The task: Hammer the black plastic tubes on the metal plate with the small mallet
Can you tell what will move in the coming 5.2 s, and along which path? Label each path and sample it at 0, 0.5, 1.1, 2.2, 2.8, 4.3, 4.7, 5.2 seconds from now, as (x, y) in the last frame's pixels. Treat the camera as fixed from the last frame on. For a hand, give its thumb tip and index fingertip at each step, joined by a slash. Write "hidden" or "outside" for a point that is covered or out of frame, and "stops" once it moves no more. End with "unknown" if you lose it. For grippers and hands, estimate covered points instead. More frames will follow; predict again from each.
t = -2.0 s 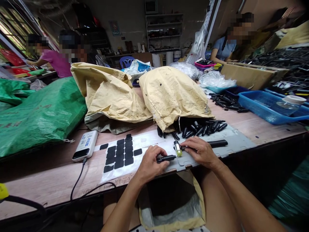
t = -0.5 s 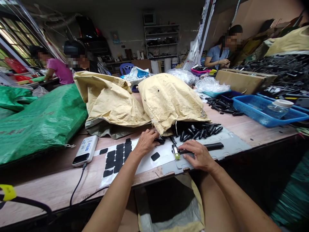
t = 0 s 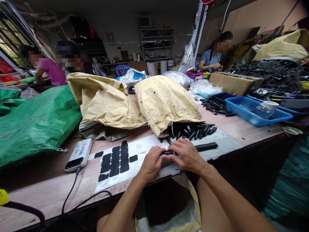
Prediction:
small mallet with yellow-green tip and black handle: (192, 149) (192, 149) (192, 149) (192, 149) (192, 149) (187, 157) (191, 156) (198, 151)
black plastic tube: (167, 153) (162, 153) (165, 154) (162, 154) (164, 155) (159, 159) stops
left hand: (166, 155)/(169, 154) (160, 155)/(164, 155) (164, 156)/(167, 155) (163, 156)/(165, 154) (165, 157)/(167, 155) (164, 161)/(163, 160) (163, 161)/(165, 156) (162, 158)/(164, 158)
right hand: (168, 156)/(168, 151) (165, 154)/(167, 156) (167, 157)/(169, 153) (175, 155)/(173, 148) (166, 159)/(169, 155) (178, 158)/(166, 151) (180, 156)/(170, 149) (187, 149)/(181, 145)

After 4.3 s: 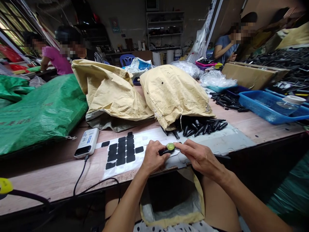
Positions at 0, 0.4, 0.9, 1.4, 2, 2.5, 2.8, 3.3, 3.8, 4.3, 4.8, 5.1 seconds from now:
small mallet with yellow-green tip and black handle: (196, 152) (200, 150) (207, 146) (204, 142) stops
black plastic tube: (165, 151) (166, 151) (167, 151) (168, 150) (168, 149) (170, 150) (169, 150) (168, 150) (168, 152) (180, 193) (178, 192) (176, 191)
left hand: (170, 154)/(169, 153) (168, 154)/(171, 150) (168, 151)/(170, 151) (167, 149)/(169, 152) (166, 147)/(166, 156) (167, 148)/(167, 154) (167, 147)/(166, 156) (167, 147)/(167, 157) (172, 154)/(169, 153) (182, 195)/(181, 196) (179, 191)/(181, 196) (175, 188)/(175, 201)
right hand: (185, 152)/(173, 144) (188, 150)/(177, 142) (195, 143)/(188, 139) (193, 142)/(187, 139) (187, 146)/(183, 138) (172, 151)/(175, 153) (174, 151)/(174, 148) (192, 143)/(192, 141) stops

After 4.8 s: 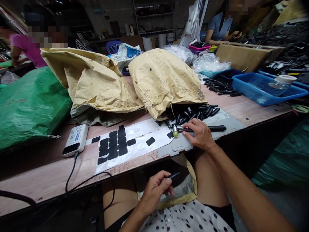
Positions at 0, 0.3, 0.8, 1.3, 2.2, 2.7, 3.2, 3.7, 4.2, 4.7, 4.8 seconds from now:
small mallet with yellow-green tip and black handle: (196, 130) (196, 129) (196, 129) (197, 129) (186, 140) (190, 138) (196, 134) (194, 133) stops
black plastic tube: hidden hidden hidden hidden (158, 142) (158, 142) (157, 142) (157, 141) (175, 188) hidden hidden
left hand: (171, 178)/(174, 182) (169, 175)/(170, 186) (177, 184)/(177, 184) (156, 122)/(153, 121) (161, 145)/(158, 143) (161, 145)/(159, 142) (157, 144)/(158, 141) (157, 145)/(158, 141) (172, 192)/(176, 185) (168, 184)/(168, 180) (175, 170)/(173, 173)
right hand: (184, 132)/(184, 128) (184, 132)/(184, 128) (184, 132)/(184, 128) (185, 131)/(184, 128) (174, 139)/(166, 134) (178, 138)/(169, 133) (184, 134)/(179, 131) (183, 135)/(180, 133) stops

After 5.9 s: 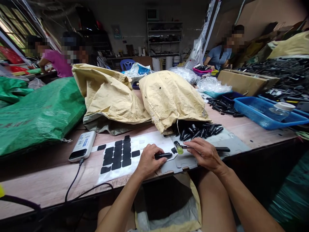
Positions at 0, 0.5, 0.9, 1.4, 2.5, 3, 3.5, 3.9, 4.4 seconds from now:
small mallet with yellow-green tip and black handle: (200, 149) (195, 153) (190, 156) (200, 150) (199, 148) (199, 148) (200, 148) (202, 148) (192, 154)
right hand: (189, 149)/(183, 144) (182, 152)/(175, 146) (180, 156)/(170, 151) (188, 149)/(182, 144) (188, 148)/(185, 145) (188, 149)/(185, 145) (188, 148)/(185, 145) (191, 147)/(184, 141) (180, 153)/(172, 148)

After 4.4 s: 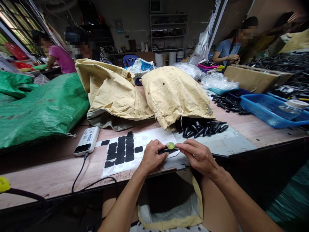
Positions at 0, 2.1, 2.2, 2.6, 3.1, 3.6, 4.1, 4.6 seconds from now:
small mallet with yellow-green tip and black handle: (196, 151) (201, 144) (201, 144) (202, 144) (201, 145) (201, 145) (201, 145) (197, 151)
left hand: (167, 153)/(170, 151) (170, 201)/(174, 193) unknown
right hand: (184, 150)/(175, 145) (192, 145)/(186, 142) (192, 145)/(186, 142) (192, 145)/(186, 142) (192, 145)/(187, 143) (191, 145)/(186, 143) (189, 145)/(186, 143) (186, 150)/(177, 144)

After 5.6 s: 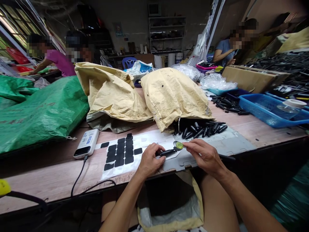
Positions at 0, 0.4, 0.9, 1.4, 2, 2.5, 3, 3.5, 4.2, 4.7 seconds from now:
small mallet with yellow-green tip and black handle: (203, 152) (202, 148) (202, 148) (203, 148) (202, 148) (202, 148) (198, 153) (198, 153) (200, 147) (200, 146)
black plastic tube: hidden hidden hidden hidden hidden (166, 154) (164, 154) (165, 154) (163, 153) (182, 184)
left hand: (163, 157)/(166, 152) (161, 157)/(164, 152) (176, 196)/(178, 189) (172, 221)/(173, 207) (180, 130)/(176, 127) (167, 155)/(166, 152) (165, 157)/(166, 154) (165, 157)/(166, 154) (164, 154)/(165, 154) (178, 187)/(180, 182)
right hand: (190, 150)/(182, 144) (189, 148)/(184, 145) (189, 148)/(184, 145) (189, 148)/(185, 145) (189, 148)/(184, 145) (189, 148)/(184, 145) (186, 151)/(176, 145) (184, 152)/(174, 147) (187, 145)/(181, 144) (188, 147)/(181, 143)

